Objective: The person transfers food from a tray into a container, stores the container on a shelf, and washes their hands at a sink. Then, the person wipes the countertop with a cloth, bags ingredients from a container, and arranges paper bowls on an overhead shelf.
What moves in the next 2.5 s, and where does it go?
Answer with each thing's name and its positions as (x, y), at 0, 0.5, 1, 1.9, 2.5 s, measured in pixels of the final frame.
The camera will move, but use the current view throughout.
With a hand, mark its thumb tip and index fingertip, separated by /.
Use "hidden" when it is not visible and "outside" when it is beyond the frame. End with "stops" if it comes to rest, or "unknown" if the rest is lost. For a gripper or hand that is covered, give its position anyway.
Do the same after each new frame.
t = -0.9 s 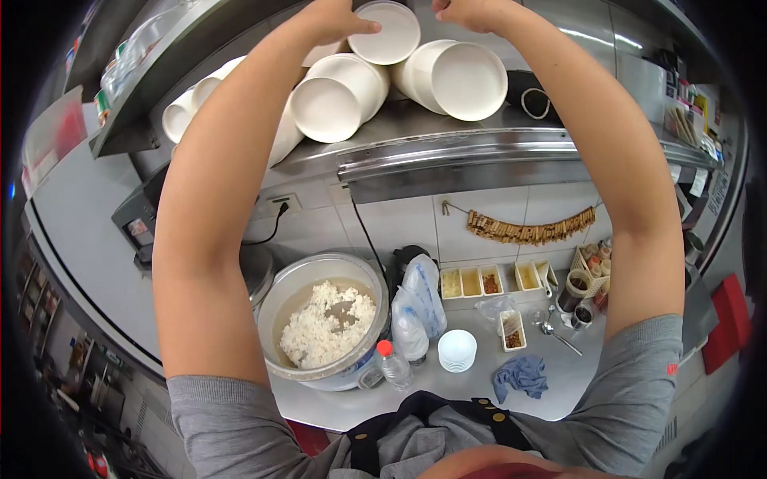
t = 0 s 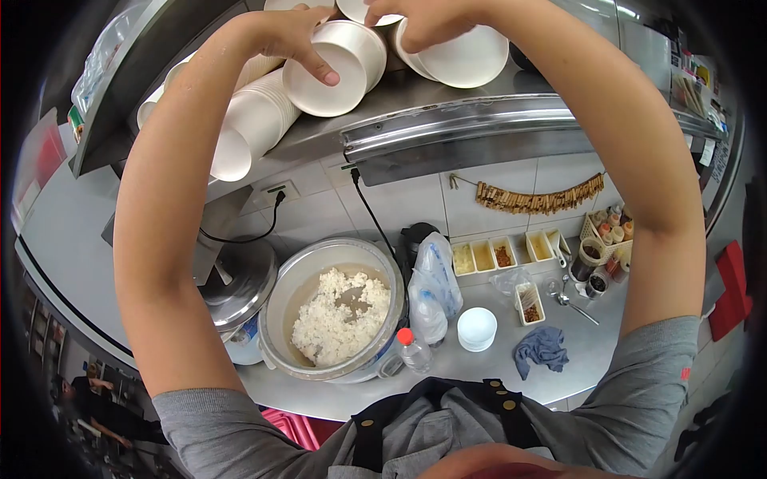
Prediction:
stack of white paper bowls: (332, 72) (324, 71) (247, 80) (277, 298) (250, 213)
left hand: (320, 87)/(334, 17) (305, 78)/(332, 18) (225, 67)/outside (122, 164)/(115, 138) (171, 181)/(146, 147)
right hand: (410, 37)/(370, 8) (444, 78)/(387, 26) (386, 43)/outside (203, 245)/(204, 219) (206, 178)/(200, 154)

